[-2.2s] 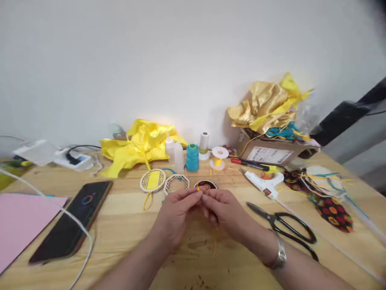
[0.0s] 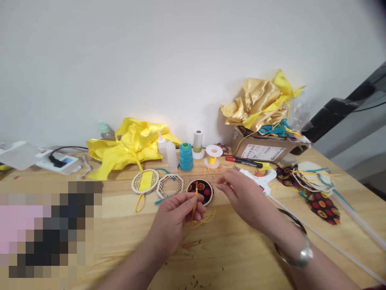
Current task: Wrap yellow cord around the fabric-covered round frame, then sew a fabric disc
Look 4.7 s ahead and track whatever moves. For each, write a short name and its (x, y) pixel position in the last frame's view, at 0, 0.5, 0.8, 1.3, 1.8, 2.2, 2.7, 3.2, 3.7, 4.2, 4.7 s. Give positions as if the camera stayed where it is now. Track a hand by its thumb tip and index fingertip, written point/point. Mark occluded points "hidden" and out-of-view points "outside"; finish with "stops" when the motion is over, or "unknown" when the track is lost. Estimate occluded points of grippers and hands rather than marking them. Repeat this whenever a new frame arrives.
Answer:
yellow cord: (196, 203) (192, 201) (194, 202) (199, 210) (198, 204) (199, 202) (200, 199) (199, 194) stops
black scissors: (274, 221) (265, 218) (264, 205) stops
left hand: (199, 197)/(204, 199) (195, 194)/(200, 195) (198, 195)/(202, 196) (205, 202)/(212, 201) (203, 198)/(210, 197) (202, 196)/(209, 194) (203, 197)/(205, 197) (199, 195)/(203, 196) (202, 200)/(208, 200) (200, 194)/(201, 192) (198, 197)/(203, 196)
right hand: (220, 184)/(221, 191) (267, 219)/(258, 208) (242, 195)/(236, 197) (197, 193)/(200, 198) (198, 193)/(199, 197) (200, 192)/(201, 196) (201, 191)/(202, 196) (200, 192)/(201, 196) (198, 195)/(200, 198) (201, 197)/(201, 203) (200, 199)/(200, 201)

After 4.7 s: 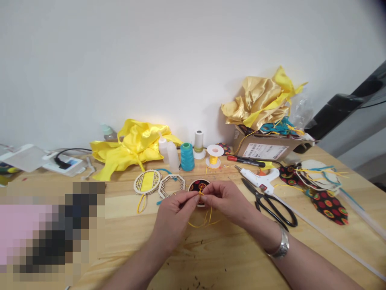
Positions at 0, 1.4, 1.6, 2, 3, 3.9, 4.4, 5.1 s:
left hand: (199, 197)/(204, 195) (199, 194)/(200, 197) (199, 194)/(200, 197) (196, 191)/(197, 194) (202, 196)/(203, 202) (204, 198)/(208, 202) (201, 196)/(203, 205) (201, 197)/(202, 207)
right hand: (201, 199)/(201, 201) (202, 199)/(200, 201) (202, 195)/(202, 198) (201, 205)/(200, 211) (201, 194)/(204, 198) (204, 194)/(205, 198) (199, 195)/(202, 199) (201, 198)/(200, 199)

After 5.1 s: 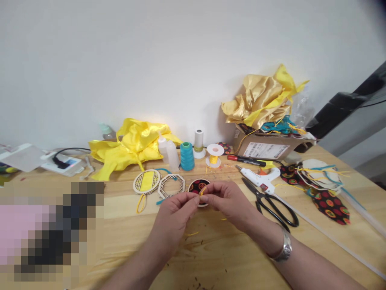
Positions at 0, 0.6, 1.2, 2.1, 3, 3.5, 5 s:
yellow cord: (201, 193) (201, 191) (208, 192) (204, 196) (200, 196) (195, 199) (205, 196)
left hand: (201, 197)/(202, 207) (196, 195)/(200, 195) (204, 211)/(211, 214) (204, 200)/(207, 206) (199, 194)/(201, 199) (198, 193)/(198, 194) (205, 197)/(207, 203)
right hand: (201, 198)/(200, 199) (211, 185)/(210, 191) (208, 185)/(212, 193) (204, 198)/(206, 202) (205, 195)/(201, 197) (199, 207)/(195, 217) (202, 193)/(206, 199)

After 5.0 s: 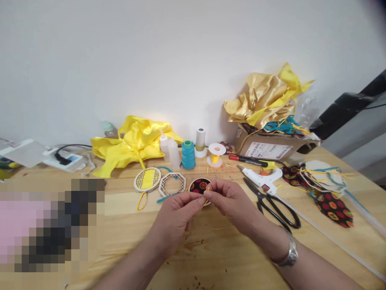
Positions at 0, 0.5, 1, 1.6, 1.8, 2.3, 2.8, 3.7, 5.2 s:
yellow cord: (206, 195) (205, 196) (206, 195) (207, 196) (209, 193) (206, 192) (205, 194) (198, 197) (205, 194)
left hand: (206, 196)/(208, 203) (205, 198)/(207, 204) (206, 201)/(208, 207) (203, 200)/(207, 207) (207, 209)/(213, 215) (207, 200)/(211, 194) (206, 200)/(211, 201) (198, 190)/(198, 193) (206, 199)/(211, 201)
right hand: (203, 192)/(207, 198) (205, 190)/(207, 200) (205, 199)/(206, 202) (211, 186)/(212, 193) (208, 187)/(212, 193) (206, 195)/(208, 200) (205, 197)/(207, 200) (201, 208)/(203, 214) (205, 193)/(206, 198)

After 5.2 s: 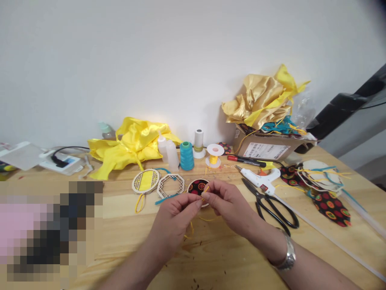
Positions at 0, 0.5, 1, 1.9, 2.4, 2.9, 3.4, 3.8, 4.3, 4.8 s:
yellow cord: (203, 195) (203, 195) (204, 194) (204, 194) (204, 196) (200, 195) (194, 200) (197, 195) (203, 196) (205, 196)
left hand: (204, 200)/(209, 202) (204, 200)/(206, 208) (200, 197)/(203, 205) (204, 200)/(208, 197) (205, 202)/(206, 207) (201, 196)/(201, 201) (197, 192)/(198, 198) (198, 193)/(197, 197) (206, 200)/(209, 205) (206, 201)/(209, 207)
right hand: (203, 194)/(205, 199) (204, 198)/(205, 203) (210, 188)/(210, 194) (205, 197)/(208, 203) (205, 201)/(208, 207) (205, 193)/(203, 199) (199, 220)/(194, 220) (196, 226)/(199, 230) (200, 195)/(205, 202) (203, 193)/(207, 201)

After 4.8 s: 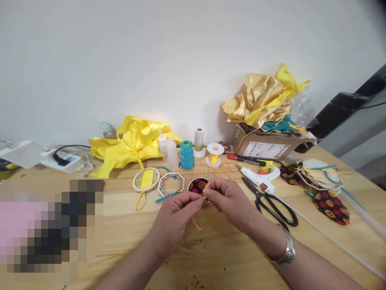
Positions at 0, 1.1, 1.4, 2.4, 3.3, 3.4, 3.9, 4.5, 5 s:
yellow cord: (204, 194) (203, 192) (206, 196) (203, 193) (199, 193) (198, 193) (195, 195) (201, 192) (204, 194)
left hand: (206, 199)/(209, 205) (197, 192)/(200, 198) (206, 204)/(207, 209) (204, 199)/(206, 202) (198, 190)/(198, 194) (197, 189)/(197, 194) (194, 189)/(195, 195) (201, 192)/(203, 198) (203, 195)/(205, 201)
right hand: (203, 191)/(206, 199) (211, 185)/(210, 190) (209, 187)/(210, 193) (204, 195)/(205, 199) (204, 192)/(206, 202) (202, 197)/(203, 206) (196, 234)/(198, 240) (199, 190)/(202, 197) (203, 190)/(207, 197)

